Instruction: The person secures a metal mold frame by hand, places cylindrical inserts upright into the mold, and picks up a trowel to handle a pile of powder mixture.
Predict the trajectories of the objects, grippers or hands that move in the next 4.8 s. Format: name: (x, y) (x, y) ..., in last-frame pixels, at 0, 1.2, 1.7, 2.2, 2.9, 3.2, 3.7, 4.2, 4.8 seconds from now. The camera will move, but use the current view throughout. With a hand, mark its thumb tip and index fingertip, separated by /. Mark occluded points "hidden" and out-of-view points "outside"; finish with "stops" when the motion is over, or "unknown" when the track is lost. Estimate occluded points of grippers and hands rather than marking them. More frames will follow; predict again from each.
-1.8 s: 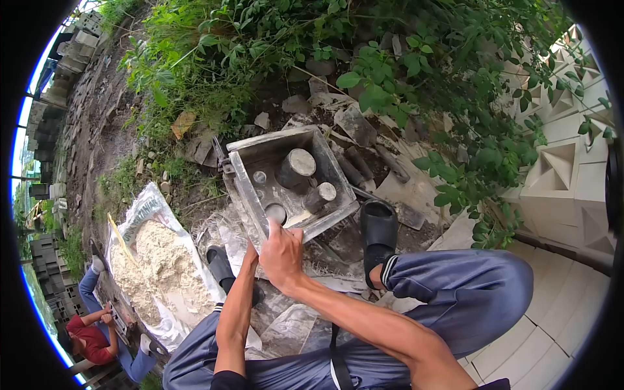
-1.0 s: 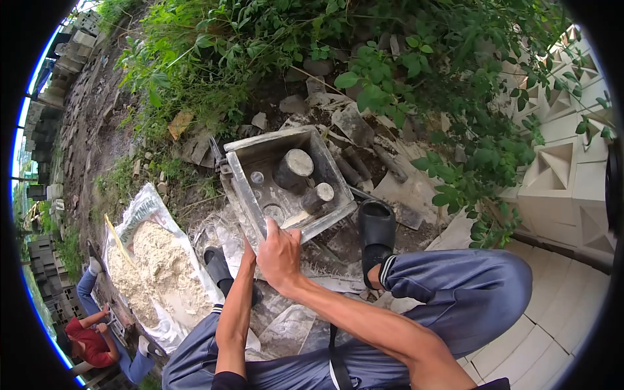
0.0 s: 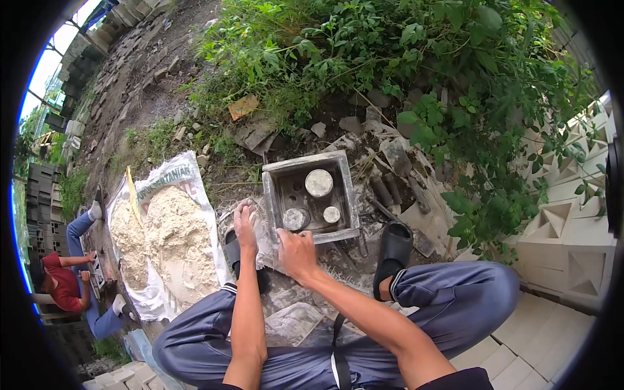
narrow cylindrical insert: hidden (390, 184) (389, 160) (318, 164) (246, 189) (247, 211) (258, 216) (254, 220) (270, 220)
left hand: (247, 208)/(243, 202) (284, 229)/(286, 225) (284, 231)/(284, 225) (276, 184)/(264, 155) (255, 202)/(244, 181) (258, 216)/(243, 206) (267, 219)/(257, 212) (263, 220)/(257, 220) (274, 228)/(266, 216)
right hand: (282, 245)/(281, 231) (380, 197)/(396, 183) (381, 165)/(391, 162) (331, 184)/(315, 157) (269, 180)/(268, 175) (287, 196)/(287, 196) (279, 206)/(291, 198) (265, 228)/(291, 219) (277, 228)/(290, 225)

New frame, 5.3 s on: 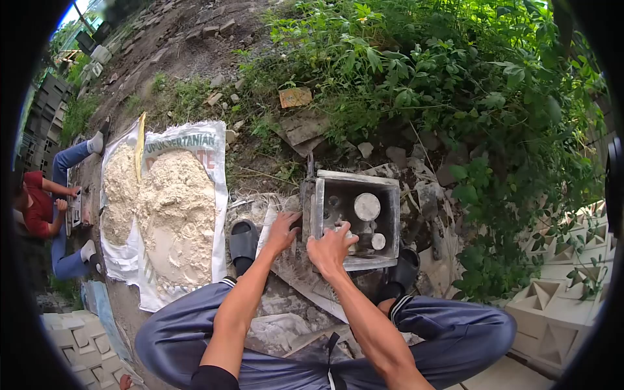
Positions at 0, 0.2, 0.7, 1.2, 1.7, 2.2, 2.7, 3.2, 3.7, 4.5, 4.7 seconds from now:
square metal mold frame: (354, 220) (356, 221) (357, 220) (359, 220) (360, 220) (361, 220) (363, 221) (365, 221) (367, 220) (353, 223) (355, 224)
narrow cylindrical insert: (293, 223) (298, 219) (301, 195) (299, 204) hidden hidden hidden hidden hidden (342, 206) (342, 206)
left hand: (297, 229)/(298, 213) (299, 227)/(302, 209) (302, 201)/(300, 192) (293, 213)/(295, 199) (313, 210)/(318, 195) (315, 205)/(321, 191) (309, 195)/(313, 197) (313, 197)/(322, 199) (329, 208)/(332, 200) (298, 189)/(293, 174) (326, 198)/(304, 180)

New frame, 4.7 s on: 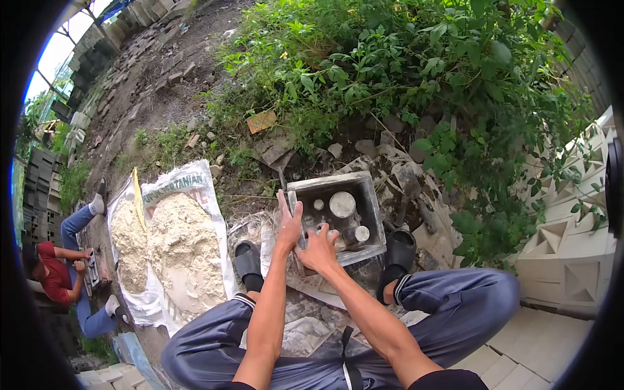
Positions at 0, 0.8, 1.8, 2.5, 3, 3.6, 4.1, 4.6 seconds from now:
square metal mold frame: (335, 219) (328, 222) (327, 220) (321, 226) (321, 226) (316, 222) stops
thin cylindrical insert: hidden hidden (408, 203) (278, 207) (258, 223) (274, 234) (272, 242) (274, 243)
left hand: (300, 203)/(280, 192) (295, 233)/(286, 217) (294, 233)/(276, 220) (276, 214)/(265, 196) (251, 218)/(249, 222) (265, 229)/(265, 232) (264, 237)/(263, 244) (269, 239)/(267, 244)
right hand: (298, 248)/(312, 237) (308, 212)/(313, 205) (404, 207)/(409, 214) (296, 211)/(286, 201) (315, 212)/(315, 215) (275, 212)/(297, 191) (280, 225)/(300, 196) (280, 228)/(315, 196)

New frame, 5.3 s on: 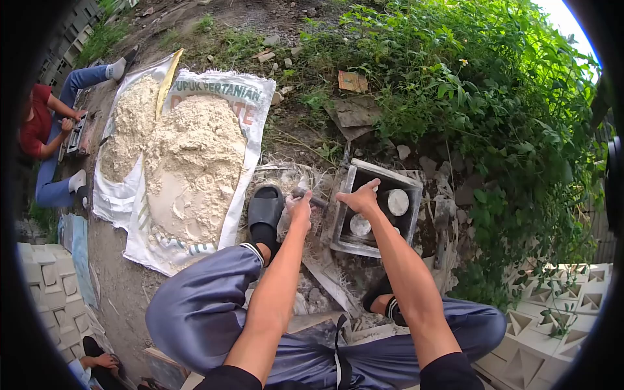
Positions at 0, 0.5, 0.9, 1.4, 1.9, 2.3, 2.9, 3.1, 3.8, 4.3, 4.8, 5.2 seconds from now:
square metal mold frame: (376, 211) (386, 211) (389, 212) (393, 216) (403, 221) (403, 221) (391, 217) (377, 209) (370, 208) (372, 213) stops
thin cylindrical insert: (312, 200) (320, 196) (326, 193) hidden hidden hidden hidden hidden (352, 193) stops
left hand: (310, 191)/(297, 193) (316, 189)/(302, 189) (318, 189)/(310, 185) (328, 188)/(324, 189) (338, 194)/(341, 194) (346, 194)/(352, 195) (292, 176)/(303, 179) (309, 188)/(313, 190) (330, 214)/(321, 201) (324, 220)/(323, 222) (327, 220)/(326, 216) (330, 218)/(329, 220)
right hand: (338, 196)/(383, 180) (349, 198)/(392, 185) (359, 199)/(400, 186) (361, 197)/(403, 184) (374, 200)/(412, 186) (375, 202)/(412, 188) (350, 192)/(391, 180) (335, 191)/(378, 181) (403, 223)/(400, 223) (396, 238)/(395, 236) (399, 234)/(396, 230) (398, 233)/(398, 232)

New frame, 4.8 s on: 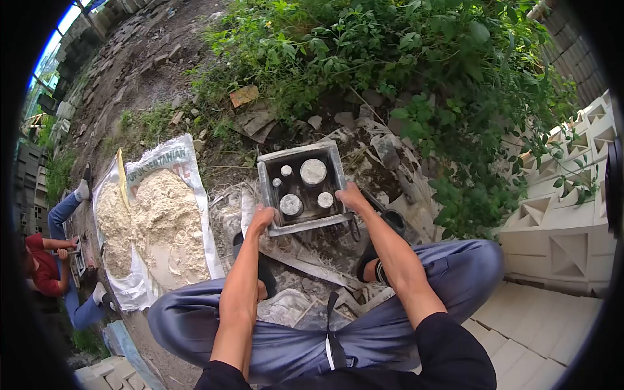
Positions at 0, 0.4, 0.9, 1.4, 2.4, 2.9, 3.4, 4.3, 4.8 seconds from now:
left hand: (273, 216)/(273, 213) (271, 212)/(273, 215) (273, 209)/(270, 208) (299, 213)/(286, 190) (273, 181)/(270, 164) (267, 181)/(255, 167) (339, 217)/(341, 193) (338, 217)/(336, 200) (336, 217)/(334, 200)
right hand: (338, 194)/(336, 191) (336, 193)/(337, 193) (335, 190)/(335, 187) (316, 206)/(328, 199) (312, 177)/(313, 157) (330, 172)/(339, 165) (341, 238)/(353, 224) (344, 224)/(351, 221) (345, 225)/(349, 225)

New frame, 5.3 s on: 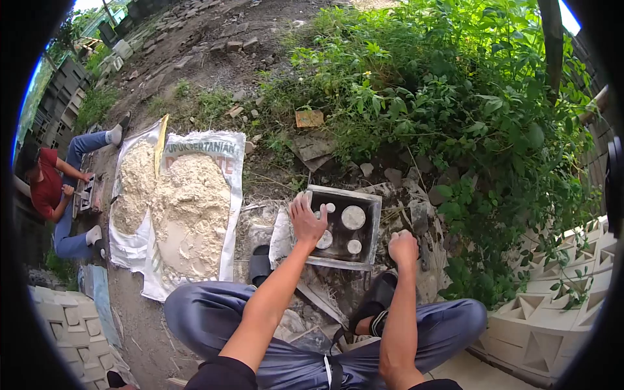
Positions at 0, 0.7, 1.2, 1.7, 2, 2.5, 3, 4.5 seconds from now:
metal trowel: (420, 218) (420, 218) (420, 218) (420, 218) (420, 218) (420, 218) (420, 218) (230, 234)
left hand: (323, 206)/(306, 194) (312, 201)/(302, 196) (311, 202)/(300, 194) (311, 203)/(300, 194) (323, 215)/(305, 192) (307, 240)/(298, 241) (309, 239)/(301, 239) (186, 255)/(185, 253)
right hand: (395, 234)/(397, 237) (306, 166)/(302, 174) (307, 175)/(305, 176) (306, 178)/(305, 178) (349, 189)/(355, 178) (363, 244)/(369, 239) (393, 233)/(392, 235) (243, 255)/(252, 245)

